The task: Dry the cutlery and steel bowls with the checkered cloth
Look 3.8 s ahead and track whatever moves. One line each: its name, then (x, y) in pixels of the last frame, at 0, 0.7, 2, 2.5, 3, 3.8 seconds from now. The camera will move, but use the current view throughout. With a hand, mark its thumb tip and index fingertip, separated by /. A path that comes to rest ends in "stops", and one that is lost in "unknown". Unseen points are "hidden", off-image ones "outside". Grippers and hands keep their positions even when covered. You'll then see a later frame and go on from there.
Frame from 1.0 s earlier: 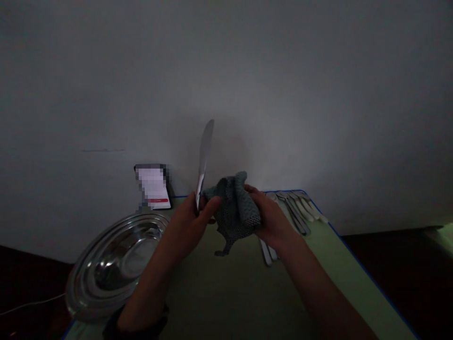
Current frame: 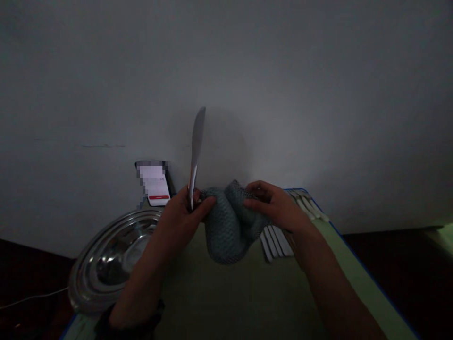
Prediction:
steel table knife: (194, 172) (174, 176) (189, 174) (182, 169) (181, 169) (190, 174)
green checkered cloth: (231, 222) (242, 199) (222, 219) (219, 226) (225, 232) (233, 219)
left hand: (214, 199)/(201, 204) (196, 194)/(182, 201) (215, 200)/(202, 201) (207, 202)/(204, 196) (208, 201)/(198, 196) (220, 197)/(204, 199)
right hand: (244, 202)/(245, 192) (290, 169)/(281, 178) (240, 208)/(224, 192) (249, 206)/(239, 198) (263, 204)/(260, 205) (242, 198)/(245, 176)

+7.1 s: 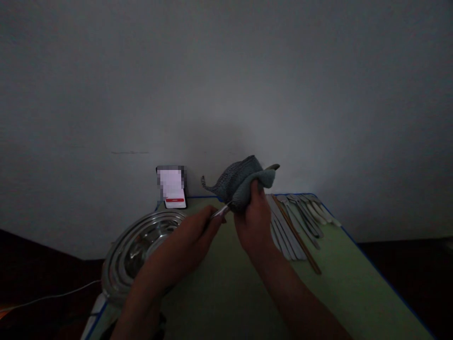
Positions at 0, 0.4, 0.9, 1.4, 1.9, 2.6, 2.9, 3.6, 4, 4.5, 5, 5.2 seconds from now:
steel table knife: (236, 201) (232, 205) (238, 208) (231, 209) (244, 210) (252, 210) (241, 212) (212, 197) (192, 177) (186, 175) (179, 180) (174, 181)
green checkered cloth: (241, 182) (235, 187) (265, 177) (245, 183) (274, 186) (285, 179) (257, 179) (287, 167) (233, 191) (217, 208) (223, 212) (221, 211)
left hand: (220, 220)/(220, 227) (221, 221)/(221, 229) (216, 230)/(210, 246) (220, 224)/(219, 230) (225, 226)/(227, 232) (231, 230)/(228, 251) (229, 221)/(228, 247) (192, 213)/(186, 237) (203, 195)/(192, 220) (211, 206)/(207, 208) (200, 206)/(195, 209) (198, 204)/(195, 205)
right hand: (253, 181)/(245, 175) (250, 182)/(237, 183) (281, 173)/(269, 170) (260, 176)/(250, 175) (282, 174)/(278, 185) (301, 169)/(284, 168) (270, 178)/(258, 177) (306, 169)/(299, 154) (248, 185)/(240, 180) (239, 185)/(227, 194) (243, 192)/(239, 181) (239, 195)/(236, 180)

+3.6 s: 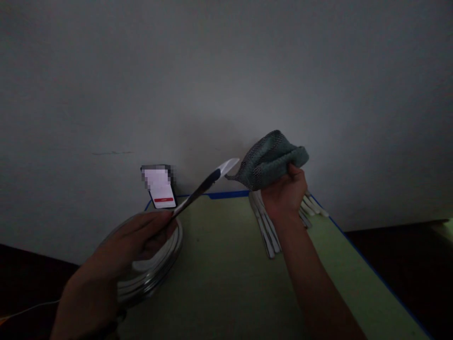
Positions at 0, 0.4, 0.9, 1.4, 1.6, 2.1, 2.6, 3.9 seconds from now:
steel table knife: (195, 195) (170, 176) (165, 175) (158, 181) (152, 182) (149, 183) (140, 189) (215, 191)
green checkered cloth: (270, 161) (215, 189) (199, 207) (206, 211) (203, 210) (192, 212) (187, 206) (215, 183)
left hand: (172, 214)/(168, 238) (182, 195)/(173, 220) (192, 205)/(189, 208) (181, 206)/(177, 209) (179, 204)/(176, 205) (181, 203)/(170, 208) (170, 192)/(167, 205) (210, 204)/(203, 230)
right hand: (289, 163)/(281, 149) (231, 182)/(222, 178) (222, 182)/(211, 192) (227, 189)/(224, 178) (221, 193)/(220, 178) (203, 213)/(202, 208) (186, 241)/(177, 236) (230, 181)/(224, 181)

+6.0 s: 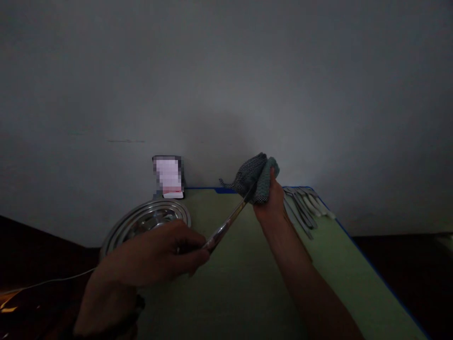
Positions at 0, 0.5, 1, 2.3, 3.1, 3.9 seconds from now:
steel table knife: hidden (233, 214) hidden (264, 209) (266, 216) (262, 215)
green checkered cloth: (256, 178) (246, 184) (227, 204) (215, 223) stops
right hand: (273, 167)/(259, 165) (261, 172)/(249, 176) (235, 186)/(229, 192) (287, 227)/(281, 219) (286, 230)/(278, 221) (278, 247)/(276, 221)

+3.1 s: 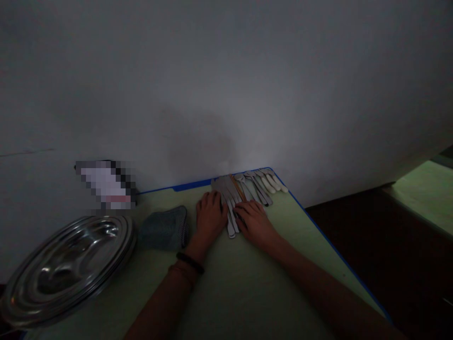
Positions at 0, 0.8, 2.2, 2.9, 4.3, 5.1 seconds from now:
steel table knife: (223, 208) (220, 208) (208, 224) stops
green checkered cloth: (164, 229) (164, 229) (162, 243) (193, 186) (207, 174) (195, 208)
small steel bowl: (76, 262) (76, 262) (90, 259) (116, 220) (192, 219) (184, 226)
left hand: (224, 203)/(220, 193) (223, 202)/(220, 193) (125, 248)/(110, 254) (49, 243)/(67, 233) (166, 220)/(167, 210) (160, 225)/(163, 213)
right hand: (238, 218)/(232, 211) (230, 236)/(228, 211) (171, 259)/(158, 243) (189, 179)/(190, 178) (200, 185)/(202, 182) (180, 208)/(190, 209)

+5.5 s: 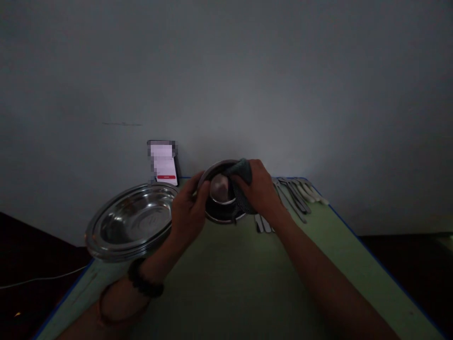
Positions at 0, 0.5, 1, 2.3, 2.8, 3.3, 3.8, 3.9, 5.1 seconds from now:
green checkered cloth: (241, 182) (253, 165) (277, 148) (262, 163) (259, 161) (257, 164) (260, 168) (258, 164) (253, 170)
small steel bowl: (224, 192) (236, 182) (249, 128) (234, 172) (229, 176) (237, 145) (233, 176) (233, 173) (233, 159)
left hand: (208, 182)/(209, 173) (231, 169)/(227, 182) (232, 141)/(234, 144) (232, 146)/(231, 136) (237, 152)/(248, 133) (223, 130)/(222, 102) (241, 151)/(250, 131) (236, 143)/(251, 133) (223, 145)/(218, 130)
right hand: (233, 175)/(241, 166) (248, 160)/(250, 154) (277, 141)/(271, 131) (254, 154)/(251, 150) (250, 154)/(254, 155) (258, 149)/(254, 143) (252, 156)/(251, 155) (256, 150)/(257, 149) (254, 157)/(254, 158)

